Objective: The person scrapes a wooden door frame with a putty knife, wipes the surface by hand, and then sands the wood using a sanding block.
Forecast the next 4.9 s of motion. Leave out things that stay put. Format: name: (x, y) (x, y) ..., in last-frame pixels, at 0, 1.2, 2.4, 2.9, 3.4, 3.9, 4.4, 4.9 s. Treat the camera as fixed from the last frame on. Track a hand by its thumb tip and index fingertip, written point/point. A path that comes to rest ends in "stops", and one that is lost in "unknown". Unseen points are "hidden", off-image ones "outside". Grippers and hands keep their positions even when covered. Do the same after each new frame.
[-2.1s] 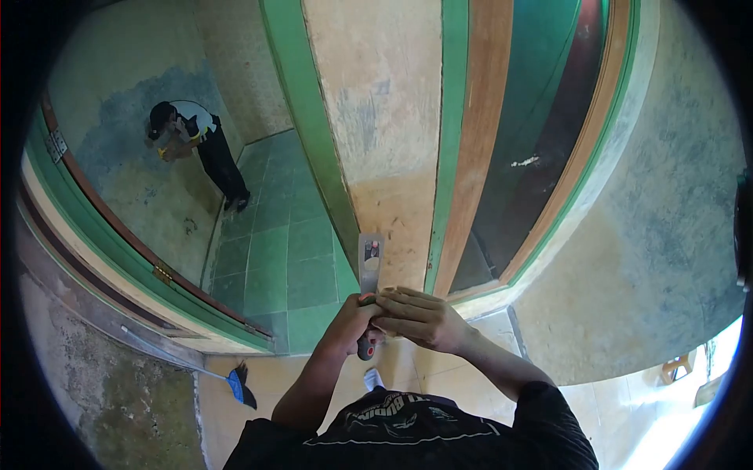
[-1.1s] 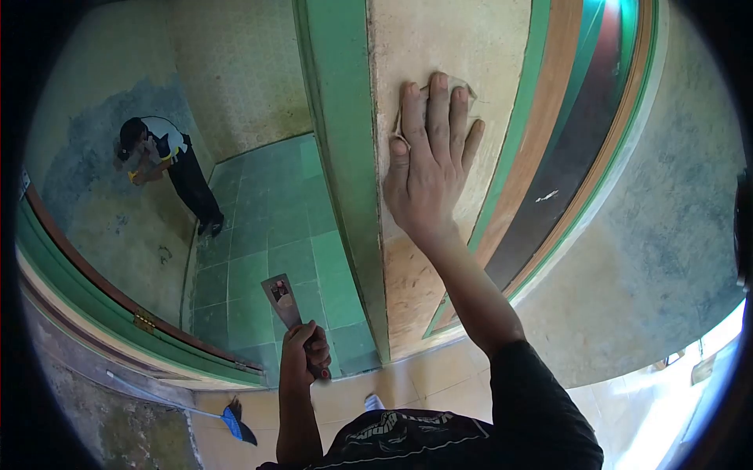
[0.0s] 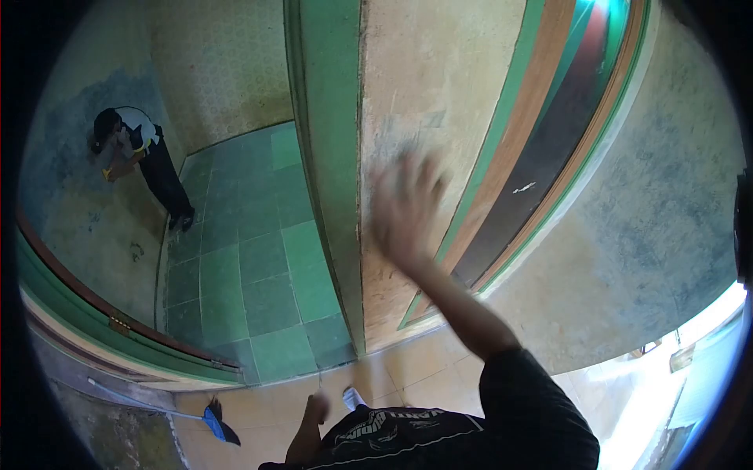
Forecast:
putty knife with gray and orange handle: (320, 399) (308, 418) (318, 439) (327, 419) (428, 356) (445, 344) (405, 348) (384, 394)
worn brown sandpaper piece: (414, 176) (441, 174) (453, 156) (415, 357) (474, 342) (484, 353) (434, 348) (391, 379)
left hand: (327, 399)/(328, 405) (312, 415)/(316, 421) (324, 437)/(325, 442) (334, 415)/(335, 423) (447, 350)/(442, 354) (466, 329)/(459, 336) (420, 322)/(413, 330) (371, 373)/(371, 375)
right hand: (382, 190)/(377, 161) (406, 187)/(410, 147) (428, 175)/(427, 132) (422, 351)/(415, 346) (490, 346)/(473, 333) (478, 373)/(479, 351) (419, 387)/(420, 368) (417, 408)/(408, 387)

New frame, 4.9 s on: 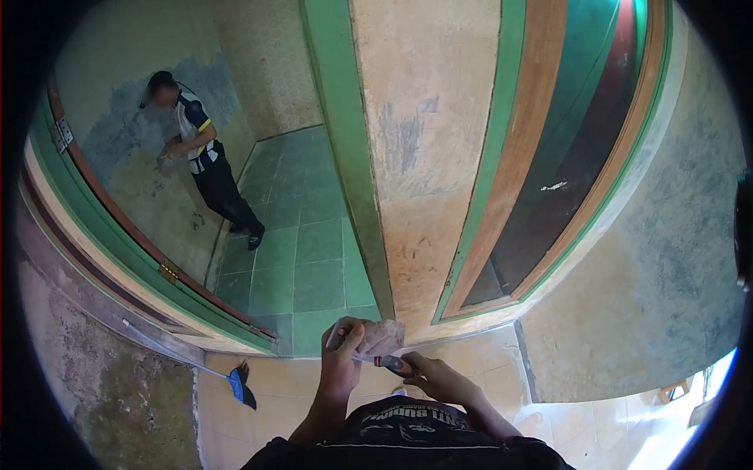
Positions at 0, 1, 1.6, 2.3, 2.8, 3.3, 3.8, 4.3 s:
putty knife with gray and orange handle: (379, 361) (440, 354) (501, 277) (496, 244) (498, 245) (479, 238) stops
worn brown sandpaper piece: (379, 337) (363, 338) (491, 288) (507, 253) (513, 250) (497, 242) hidden hidden
left hand: (361, 326)/(362, 329) (327, 325)/(331, 327) (489, 256)/(474, 241) (505, 242)/(500, 238) (509, 239)/(507, 231) (489, 230)/(489, 229) (479, 207)/(492, 221) (483, 209)/(493, 221)
right hand: (406, 382)/(404, 360) (465, 361)/(456, 347) (515, 303)/(503, 290) (500, 275)/(502, 250) (503, 281)/(502, 258) (484, 278)/(479, 254) (492, 274)/(489, 247) (500, 275)/(505, 246)

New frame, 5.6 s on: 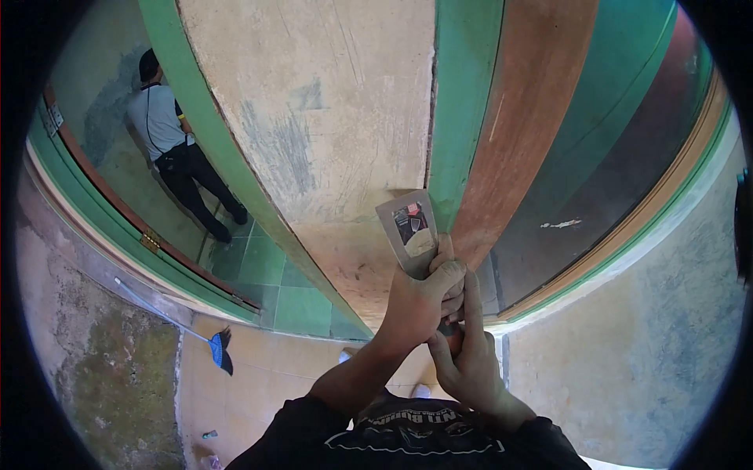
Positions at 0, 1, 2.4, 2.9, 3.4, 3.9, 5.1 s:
putty knife with gray and orange handle: (429, 276) (455, 320) (381, 296) (378, 308) (361, 307) (374, 281) (376, 260)
left hand: (461, 259)/(445, 269) (433, 376)/(435, 362) (345, 346)/(379, 338) (348, 357)/(368, 326) (353, 356)/(334, 302) (380, 356)/(369, 305) (376, 332)/(376, 303)
right hand: (426, 335)/(470, 271) (434, 365)/(441, 339) (358, 325)/(382, 302) (353, 324)/(381, 305) (344, 313)/(365, 301) (356, 316)/(370, 294) (338, 293)/(375, 277)

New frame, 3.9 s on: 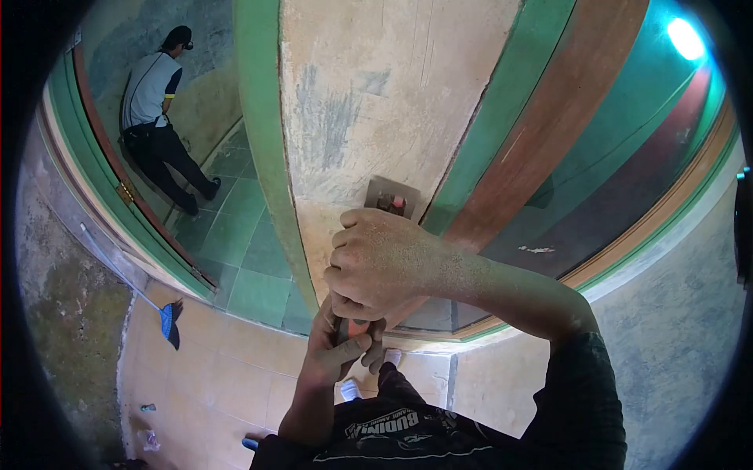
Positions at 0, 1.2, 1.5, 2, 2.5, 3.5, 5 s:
putty knife with gray and orange handle: (373, 266) (383, 244) (382, 247) (379, 255) (383, 248) (382, 252) (377, 253)
left hand: (368, 338)/(362, 288) (375, 311)/(373, 286) (369, 310)/(374, 288) (365, 306)/(373, 290) (373, 314)/(378, 291) (370, 315)/(370, 282) (365, 305)/(366, 280)
right hand: (349, 297)/(366, 277) (346, 268)/(380, 260) (344, 271)/(373, 258) (343, 274)/(372, 258) (347, 271)/(373, 259) (345, 277)/(370, 266) (360, 264)/(368, 257)

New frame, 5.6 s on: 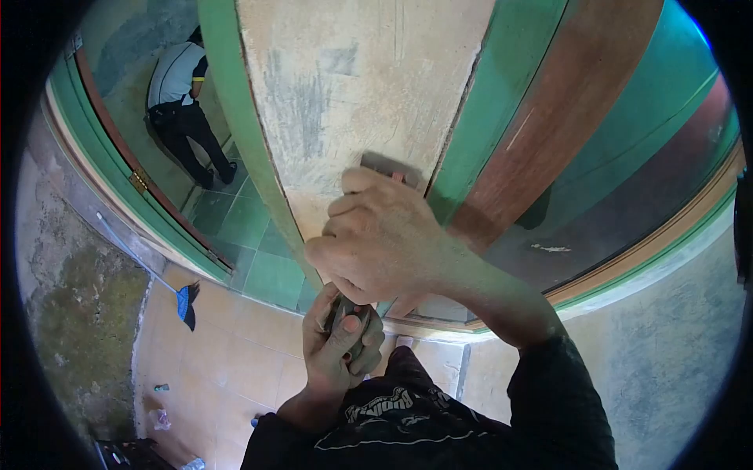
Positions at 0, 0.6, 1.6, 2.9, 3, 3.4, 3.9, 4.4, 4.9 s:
putty knife with gray and orange handle: (366, 247) (372, 225) (372, 233) (359, 234) (354, 244) (366, 232) stops
left hand: (347, 317)/(363, 283) (355, 304)/(365, 278) (360, 313)/(372, 280) (346, 315)/(356, 280) (343, 319)/(354, 281) (355, 314)/(362, 280) (354, 322)/(358, 274) (354, 330)/(354, 267) (357, 321)/(353, 262)
right hand: (339, 265)/(354, 262) (341, 248)/(358, 244) (336, 246)/(355, 234) (328, 249)/(348, 246) (326, 254)/(347, 249) (341, 245)/(363, 241) (335, 244)/(356, 242) (330, 244)/(355, 240) (338, 242)/(355, 239)

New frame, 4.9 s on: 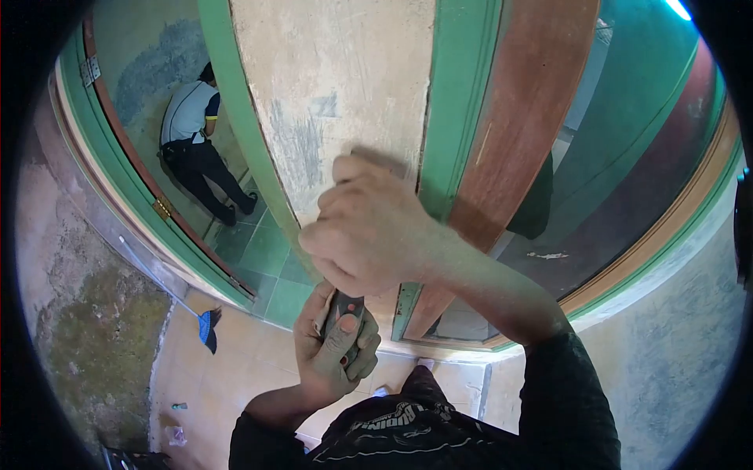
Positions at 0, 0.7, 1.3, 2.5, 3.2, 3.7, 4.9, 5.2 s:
putty knife with gray and orange handle: (359, 247) (357, 233) (367, 278) (370, 269) (370, 252) (362, 254) stops
left hand: (347, 315)/(349, 270) (338, 303)/(343, 258) (356, 316)/(370, 298) (354, 335)/(368, 308) (354, 314)/(367, 295) (352, 316)/(361, 296) stops
right hand: (335, 253)/(349, 250) (327, 243)/(340, 238) (348, 284)/(363, 276) (337, 283)/(357, 279) (338, 276)/(362, 267) (331, 278)/(358, 270) (342, 284)/(357, 270) (339, 280)/(353, 271)

